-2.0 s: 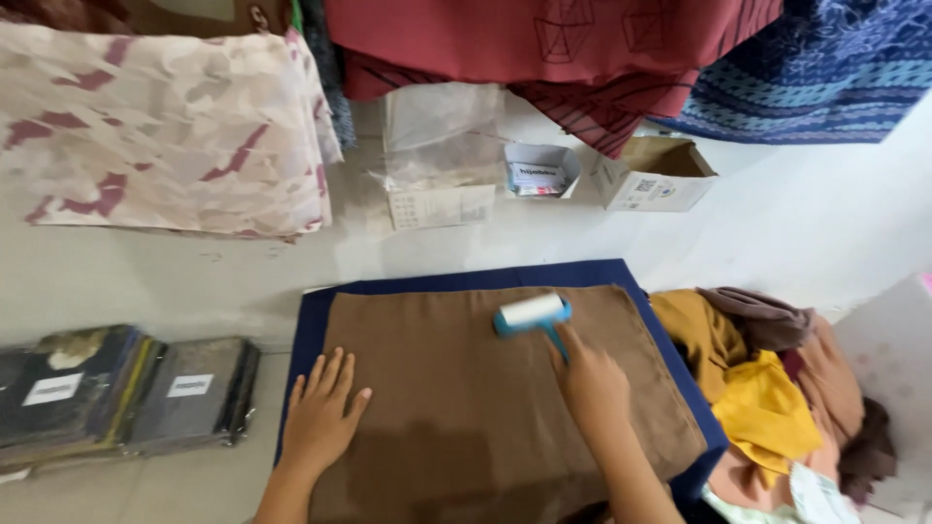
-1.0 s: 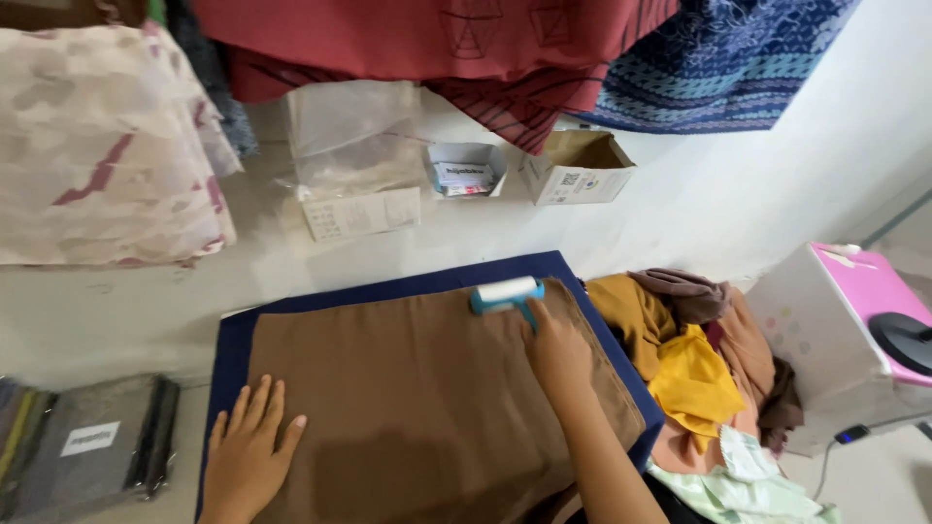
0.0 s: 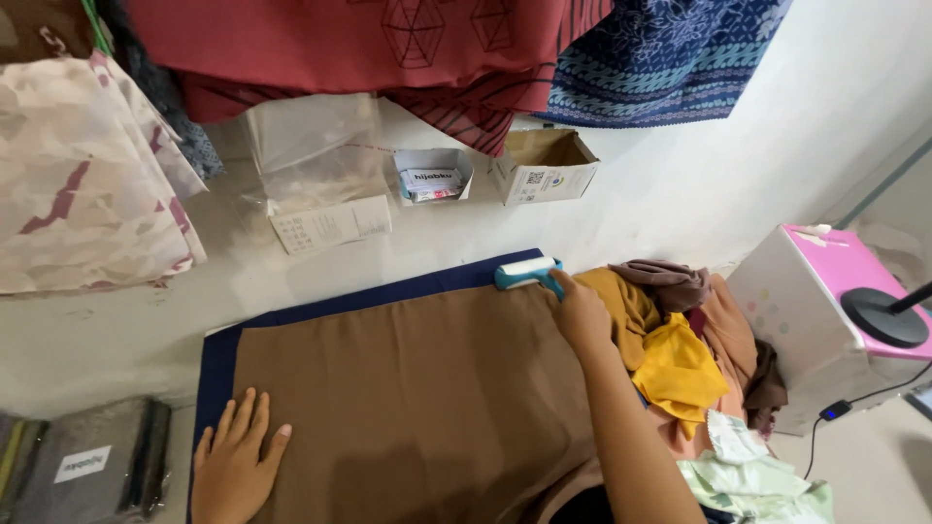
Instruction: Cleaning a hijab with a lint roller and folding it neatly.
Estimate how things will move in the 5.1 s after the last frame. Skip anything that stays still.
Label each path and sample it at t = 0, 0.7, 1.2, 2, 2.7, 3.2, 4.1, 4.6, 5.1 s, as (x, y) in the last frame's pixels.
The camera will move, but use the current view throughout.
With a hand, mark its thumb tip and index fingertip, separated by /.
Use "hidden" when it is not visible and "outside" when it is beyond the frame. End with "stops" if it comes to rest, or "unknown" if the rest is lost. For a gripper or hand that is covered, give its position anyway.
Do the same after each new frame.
brown hijab: (408, 415) (408, 415) (408, 415) (408, 415) (439, 503) (434, 493) (427, 406) (413, 394) (409, 404)
blue lint roller: (530, 274) (625, 337) (568, 154) (587, 168) (587, 168) (587, 168) (587, 168) (587, 168) (586, 153)
left hand: (287, 433)/(261, 401) (294, 434)/(265, 395) (290, 398)/(277, 385) (243, 454)/(238, 429) outside outside (228, 380)/(222, 385) (246, 392)/(232, 394) (179, 409)/(165, 404)
right hand: (550, 298)/(554, 276) (679, 392)/(678, 358) (616, 165)/(616, 149) (676, 392)/(662, 402) (615, 421)/(617, 436) (608, 458)/(610, 446) (577, 289)/(583, 291) (565, 297)/(575, 304) (574, 161)/(587, 136)

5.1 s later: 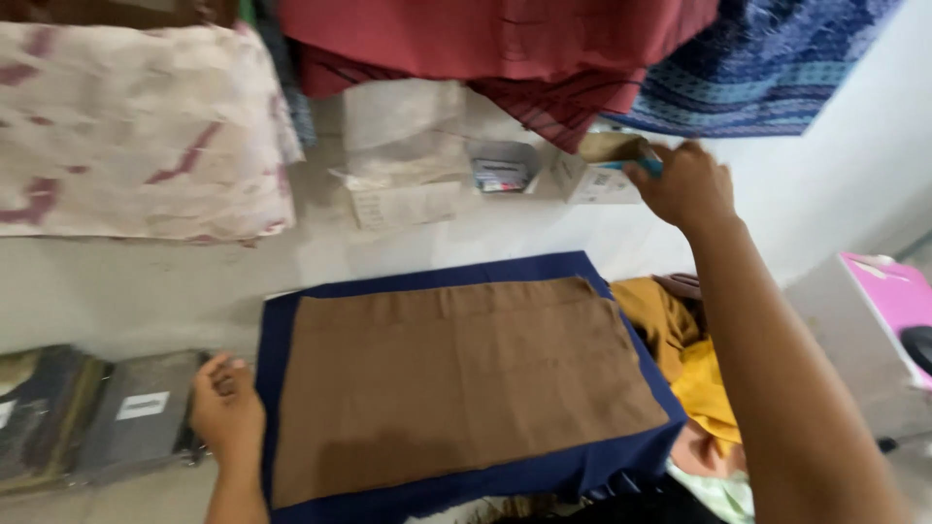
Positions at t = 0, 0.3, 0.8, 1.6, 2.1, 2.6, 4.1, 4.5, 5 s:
blue lint roller: (645, 163) (652, 136) (389, 405) (618, 389) (465, 410) (550, 402) (626, 341) (548, 379) (631, 393)
left hand: (238, 364)/(225, 358) (238, 374)/(227, 365) (225, 367)/(221, 359) (356, 408)/(346, 375) (357, 404)/(347, 373) (357, 408)/(347, 376) (362, 388)/(348, 353) (359, 384)/(345, 349) (362, 392)/(347, 356)
right hand: (634, 169)/(649, 146) (689, 178)/(691, 160) (435, 409)/(416, 397) (669, 394)/(636, 381) (526, 390)/(490, 387) (600, 402)/(566, 393) (662, 334)/(639, 320) (595, 370)/(572, 352) (679, 395)/(652, 373)

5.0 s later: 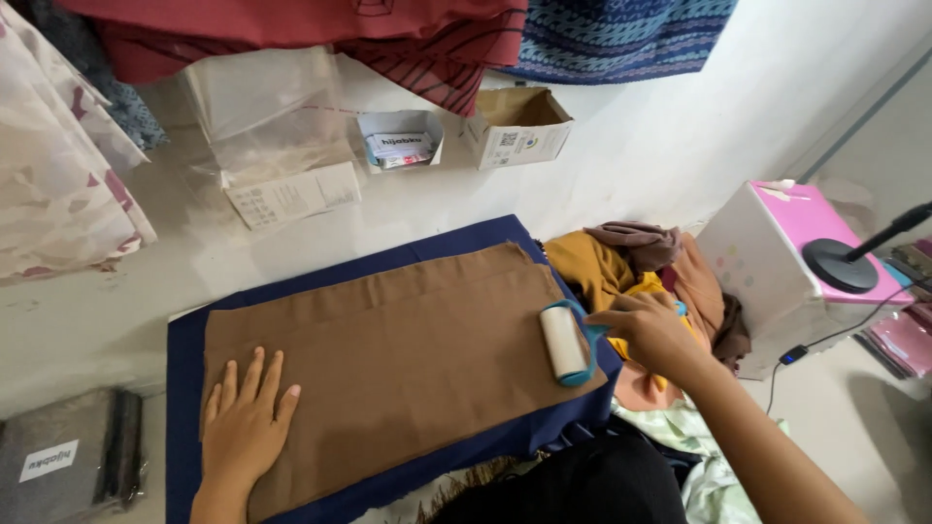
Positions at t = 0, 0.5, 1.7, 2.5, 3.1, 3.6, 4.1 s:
brown hijab: (393, 371) (393, 371) (393, 371) (398, 365) (402, 389) (420, 445) (423, 458)
blue lint roller: (574, 342) (610, 142) (550, 126) stops
left hand: (294, 392)/(273, 357) (297, 395)/(273, 354) (284, 395)/(260, 355) outside/(204, 518) outside outside outside
right hand: (615, 339)/(588, 321) (659, 176)/(650, 145) (558, 301)/(552, 289) (589, 383)/(576, 380) (672, 395)/(662, 390) (707, 478)/(696, 472) (731, 493)/(716, 489)

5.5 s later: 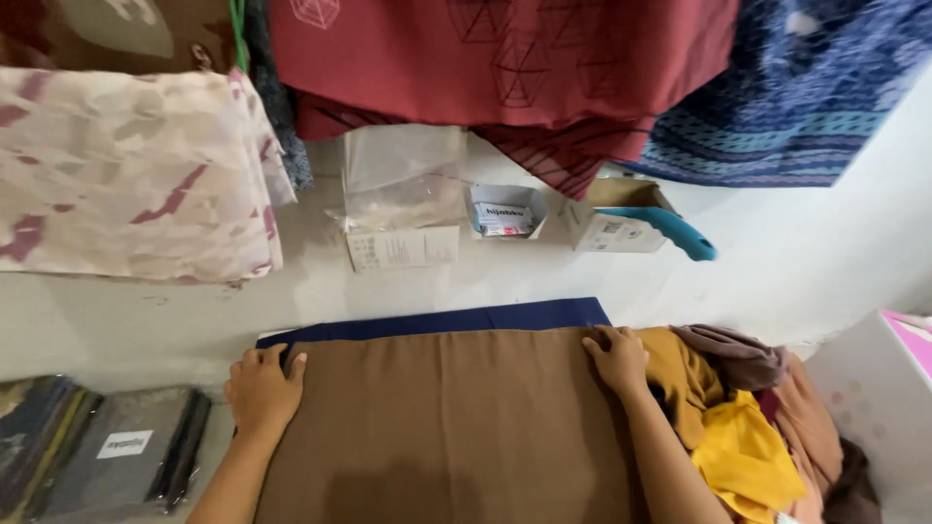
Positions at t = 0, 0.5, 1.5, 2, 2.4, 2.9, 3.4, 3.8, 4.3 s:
brown hijab: (449, 434) (443, 439) outside outside outside outside outside outside outside
left hand: (302, 358)/(283, 353) (297, 361)/(285, 355) outside outside outside outside (246, 519)/(245, 495) (265, 496)/(258, 487) outside
right hand: (583, 339)/(597, 330) (591, 343)/(597, 344) outside outside outside outside (668, 485)/(670, 464) (640, 452)/(644, 442) outside

